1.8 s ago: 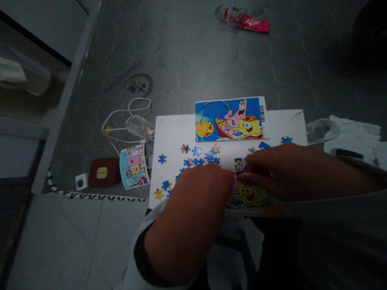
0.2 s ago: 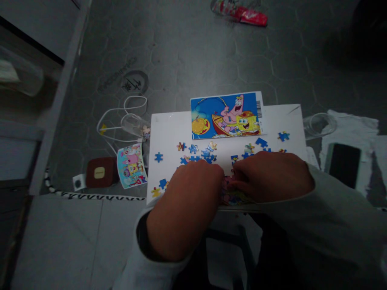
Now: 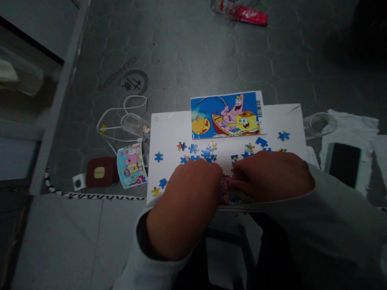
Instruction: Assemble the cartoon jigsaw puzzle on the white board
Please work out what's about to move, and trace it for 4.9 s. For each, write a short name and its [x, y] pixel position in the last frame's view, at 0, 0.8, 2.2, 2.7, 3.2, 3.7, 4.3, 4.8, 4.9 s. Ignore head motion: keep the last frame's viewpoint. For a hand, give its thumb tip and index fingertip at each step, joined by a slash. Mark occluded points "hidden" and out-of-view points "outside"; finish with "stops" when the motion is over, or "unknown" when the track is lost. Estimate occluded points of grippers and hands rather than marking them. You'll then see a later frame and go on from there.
red, pink and blue jigsaw piece: hidden hidden hidden [200, 190] [200, 190] [205, 182] [211, 177] stops
left hand: [213, 183]/[209, 194] [205, 186]/[200, 192] [200, 177]/[194, 175] [183, 157]/[179, 158] [188, 179]/[192, 185] [195, 169]/[199, 176] [201, 168]/[206, 171] [200, 171]/[197, 175] [198, 169]/[203, 169]
right hand: [234, 180]/[243, 180] [230, 181]/[245, 181] [231, 179]/[244, 180] [230, 180]/[245, 182] [228, 180]/[247, 182] [233, 179]/[249, 184] [236, 175]/[251, 182] stops

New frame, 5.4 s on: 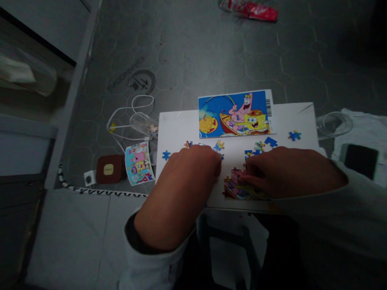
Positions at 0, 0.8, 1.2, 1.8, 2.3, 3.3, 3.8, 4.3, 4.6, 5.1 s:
red, pink and blue jigsaw piece: [217, 176] [217, 175] [219, 177] [226, 178] [225, 179] [223, 181] [222, 182] [221, 181] stops
left hand: [208, 170]/[211, 174] [205, 169]/[214, 173] [208, 170]/[213, 178] [213, 170]/[218, 176] [218, 183]/[220, 192] [211, 176]/[218, 180] [215, 174]/[215, 179] [214, 178]/[212, 181] [215, 175]/[214, 177] [208, 171]/[215, 176]

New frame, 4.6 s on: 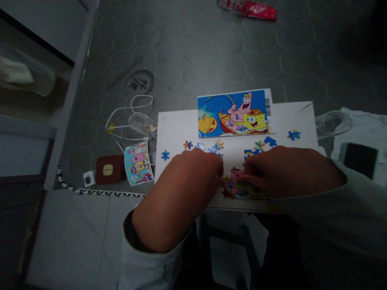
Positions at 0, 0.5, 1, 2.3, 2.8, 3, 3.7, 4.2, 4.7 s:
red, pink and blue jigsaw piece: [220, 179] [219, 179] [224, 171] [227, 172] [224, 164] [229, 170] [228, 175] stops
left hand: [215, 175]/[214, 177] [208, 171]/[214, 176] [215, 165]/[217, 167] [221, 168]/[222, 172] [220, 164]/[227, 165] [221, 174]/[223, 170] [224, 177]/[219, 166] [224, 177]/[218, 164] [225, 174]/[218, 162]

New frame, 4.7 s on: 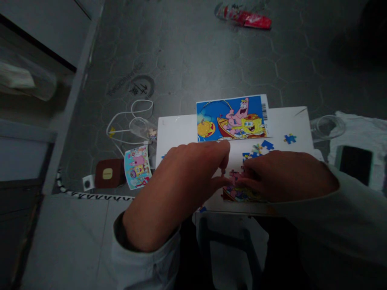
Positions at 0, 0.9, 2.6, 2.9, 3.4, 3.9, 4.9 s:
red, pink and blue jigsaw piece: [225, 176] [223, 178] hidden [216, 176] stops
left hand: [223, 177]/[216, 166] [215, 167]/[217, 171] unknown

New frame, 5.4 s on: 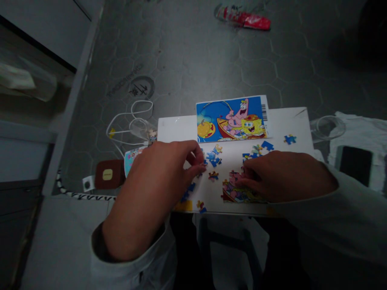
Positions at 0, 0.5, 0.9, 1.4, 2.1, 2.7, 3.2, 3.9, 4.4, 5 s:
blue jigsaw piece with pink edge: [204, 164] [217, 189] [214, 191] stops
blue and pink jigsaw piece: [198, 173] [198, 173] [198, 173] [198, 173] [198, 173] [198, 173] [198, 173] [201, 171] [200, 170] [207, 174]
left hand: [194, 167]/[196, 166] [206, 181]/[212, 184] [203, 181]/[208, 181] [205, 181]/[208, 181] [191, 170]/[196, 174] [187, 172]/[187, 172] [188, 174]/[189, 170] [192, 172]/[199, 171] [191, 171]/[199, 171] [200, 172]/[205, 175]

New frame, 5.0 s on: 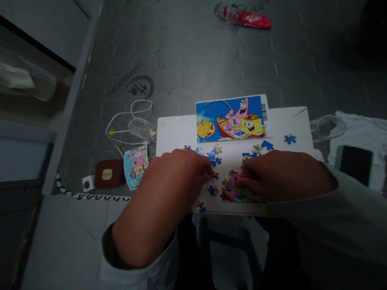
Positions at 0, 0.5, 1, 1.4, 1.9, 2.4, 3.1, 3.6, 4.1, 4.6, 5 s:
blue and pink jigsaw piece: [207, 173] [218, 170] [225, 170] [232, 168] [234, 167] [234, 168] [228, 170] stops
left hand: [199, 172]/[205, 175] [210, 165]/[209, 170] [213, 164]/[217, 169] [222, 161]/[225, 166] [225, 163]/[229, 166] [223, 163]/[228, 166] [220, 164]/[225, 166] [219, 163]/[222, 165] stops
right hand: [237, 178]/[253, 182] [235, 179]/[249, 180] [236, 179]/[249, 181] [235, 178]/[246, 180] [235, 178]/[244, 175] [235, 178]/[244, 177] [236, 178]/[248, 180] [232, 178]/[246, 178] [232, 177]/[247, 179] [232, 178]/[248, 181] [240, 175]/[258, 181]

